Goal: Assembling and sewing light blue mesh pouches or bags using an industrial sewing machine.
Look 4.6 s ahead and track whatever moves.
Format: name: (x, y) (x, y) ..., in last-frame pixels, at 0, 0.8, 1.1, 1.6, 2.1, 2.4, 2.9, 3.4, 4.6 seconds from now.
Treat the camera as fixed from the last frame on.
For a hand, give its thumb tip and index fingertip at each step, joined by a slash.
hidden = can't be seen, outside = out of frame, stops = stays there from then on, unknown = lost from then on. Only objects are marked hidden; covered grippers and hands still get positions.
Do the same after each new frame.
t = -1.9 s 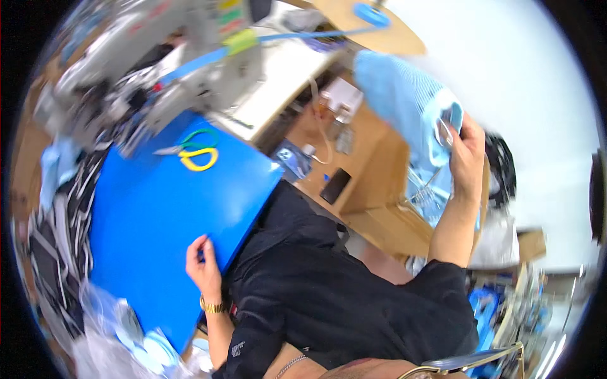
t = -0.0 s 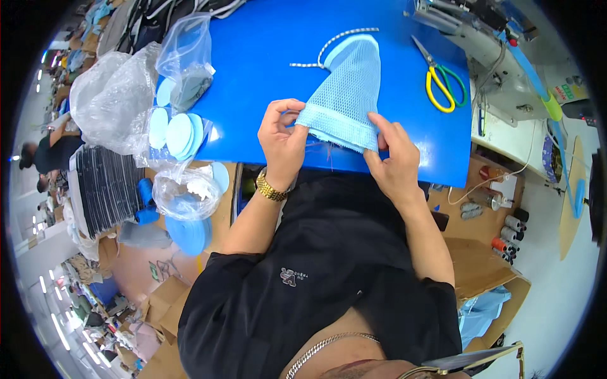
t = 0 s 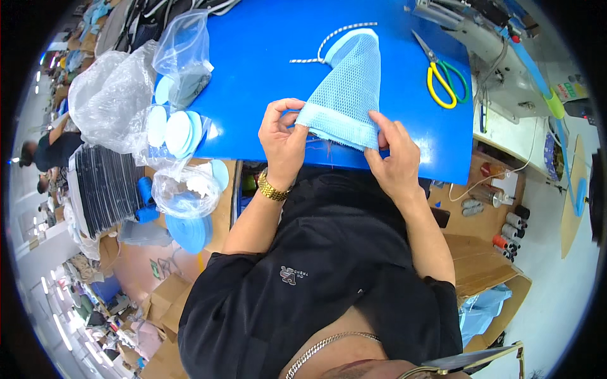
light blue mesh drawstring pouch: (347, 93) (341, 101) (318, 137) (318, 155) (321, 162) (322, 162) (324, 164) (323, 165) (353, 122)
scissors with yellow and green handles: (438, 71) (438, 71) (438, 71) (415, 100) (377, 159) (376, 159) (379, 162) (379, 163) (403, 102)
left hand: (311, 112)/(304, 103) (331, 132)/(341, 115) (327, 91)/(328, 86) (338, 129)/(338, 123) (340, 131)/(339, 128) (343, 133)/(342, 131) (348, 134)/(348, 133) (346, 138)/(346, 136) (373, 134)/(352, 64)
right hand: (373, 143)/(373, 109) (370, 132)/(359, 110) (412, 97)/(417, 83) (417, 120)/(423, 89) (364, 187)/(374, 140) (362, 187)/(371, 142) (363, 188)/(371, 143) (365, 188)/(373, 147) (371, 125)/(388, 74)

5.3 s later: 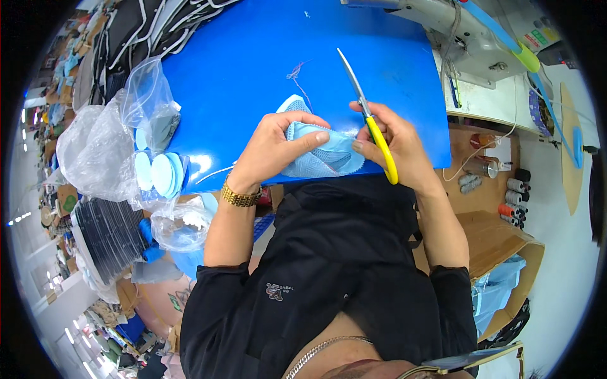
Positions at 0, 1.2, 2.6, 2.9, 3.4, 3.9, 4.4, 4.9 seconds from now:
light blue mesh drawstring pouch: (321, 152) (294, 125) (355, 102) (349, 103) (337, 113) (336, 116) (333, 120) (327, 120)
scissors with yellow and green handles: (369, 118) (404, 67) stops
light blue round fabric piece: (143, 171) (143, 171) (144, 168) (129, 144) (193, 102) (231, 97) (168, 138) (178, 144)
left hand: (324, 134)/(322, 130) (185, 156)/(182, 147) (136, 168)/(136, 172) (119, 148)/(124, 147) (176, 96)/(182, 94) (210, 95)/(217, 87) (171, 120)/(187, 108) (182, 122)/(197, 130)
right hand: (353, 150)/(354, 109) (337, 105)/(333, 98) (410, 92)/(409, 85) (399, 90)/(398, 84) (387, 101)/(386, 90) (384, 108)/(383, 95) (380, 112)/(380, 99) (376, 114)/(376, 100)

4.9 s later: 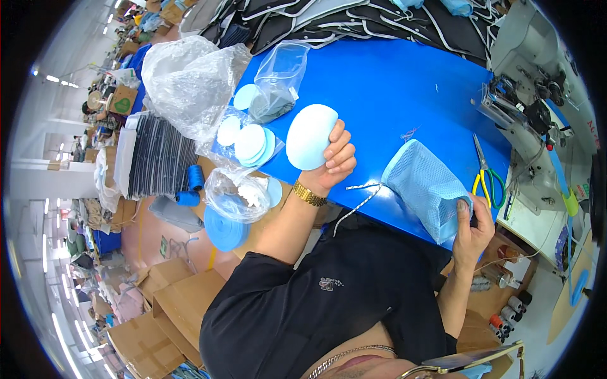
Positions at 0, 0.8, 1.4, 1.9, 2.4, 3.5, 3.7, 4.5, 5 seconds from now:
light blue mesh drawstring pouch: (425, 188) (439, 179) (437, 189) (437, 198) (438, 199) (425, 151) (424, 149) (430, 159) (435, 215)
light blue round fabric piece: (312, 136) (438, 207) (424, 206) (431, 189) (428, 185) (429, 193) (428, 192) (423, 205) (428, 200)
left hand: (322, 121)/(333, 136) (406, 178)/(412, 167) (417, 181)/(418, 173) (422, 157)/(418, 158) (417, 152)/(412, 160) (397, 181)/(402, 181) (399, 180)/(402, 180) (413, 175)/(429, 163) (404, 170)/(430, 157)
right hand: (459, 202)/(463, 192) (463, 185)/(468, 175) (445, 176)/(441, 168) (435, 179)/(437, 179) (435, 176)/(436, 176) (429, 188)/(437, 185) (428, 187)/(437, 185) (431, 176)/(427, 177) (432, 177)/(426, 180)

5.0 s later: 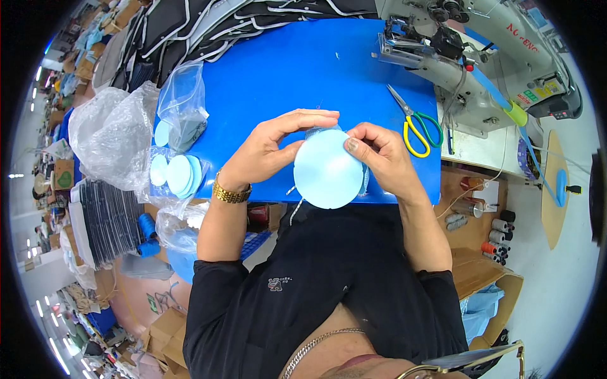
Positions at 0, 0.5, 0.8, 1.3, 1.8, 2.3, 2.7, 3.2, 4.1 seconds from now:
light blue mesh drawstring pouch: (363, 178) (335, 139) (351, 169) (358, 166) (362, 168) (362, 165) (359, 170) (316, 137) (335, 166)
light blue round fabric piece: (328, 170) (310, 157) (322, 171) (322, 159) (324, 158) (323, 158) (321, 160) (338, 147) (338, 155)
left hand: (312, 147)/(333, 125) (293, 136)/(293, 131) (329, 152)/(329, 143) (324, 138)/(318, 117) (325, 131)/(323, 123) (322, 126)/(319, 122) (321, 128)/(320, 123) (327, 138)/(328, 103) (338, 144)/(329, 137)
right hand: (345, 143)/(343, 147) (351, 144)/(343, 138) (341, 152)/(339, 147) (342, 147)/(346, 143) (342, 139)/(348, 138) (342, 138)/(354, 140) (342, 141)/(353, 141) (347, 134)/(350, 128) (350, 151)/(352, 151)

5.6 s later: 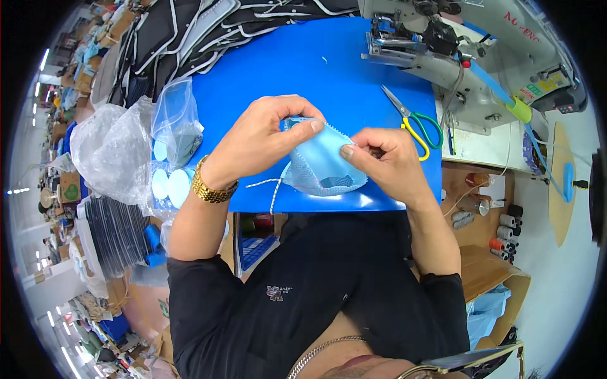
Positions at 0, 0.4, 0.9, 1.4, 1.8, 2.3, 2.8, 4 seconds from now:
light blue mesh drawstring pouch: (313, 171) (316, 118) (335, 82) (340, 80) (337, 73) (333, 72) (334, 73) (336, 76)
light blue round fabric piece: (328, 154) (340, 94) (362, 60) (368, 61) (367, 55) (363, 57) (362, 56) (367, 63)
left hand: (321, 128)/(318, 128) (332, 69)/(332, 74) (357, 40)/(357, 34) (363, 41)/(362, 35) (370, 28)/(374, 26) (362, 27)/(367, 26) (365, 38)/(369, 29) (367, 41)/(373, 25)
right hand: (343, 152)/(347, 157) (350, 100)/(349, 107) (369, 68)/(367, 76) (376, 68)/(374, 76) (374, 62)/(370, 69) (373, 58)/(366, 65) stops

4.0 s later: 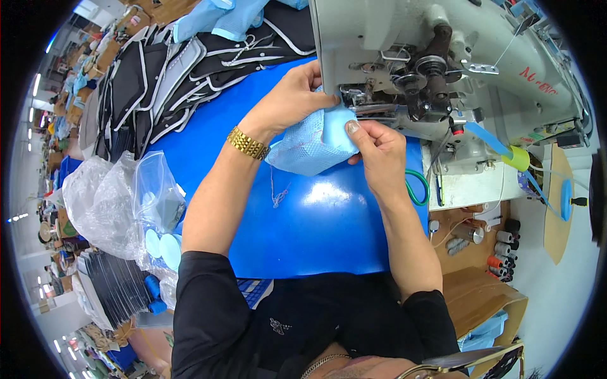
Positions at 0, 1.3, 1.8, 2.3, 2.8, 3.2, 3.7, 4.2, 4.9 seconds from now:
light blue mesh drawstring pouch: (308, 144) (343, 108) (342, 107) (339, 108) (314, 135) (314, 135) (314, 135) (314, 135) (306, 147)
small white label: hidden hidden hidden (185, 294) (265, 238) (309, 247) (312, 233) (322, 216) (342, 119)
left hand: (339, 104)/(346, 78) (186, 290)/(193, 296) (206, 289)/(201, 286) (187, 292)/(186, 289) (252, 243)/(250, 235) (269, 231)/(301, 240) (309, 240)/(311, 237) (311, 228)/(308, 223) (336, 117)/(331, 123)
right hand: (349, 124)/(341, 129) (383, 109)/(377, 105) (382, 107)/(374, 106) (379, 112)/(372, 107) (292, 251)/(290, 229) (317, 242)/(309, 239) (324, 232)/(318, 223) (335, 217)/(334, 214) (336, 131)/(335, 138)

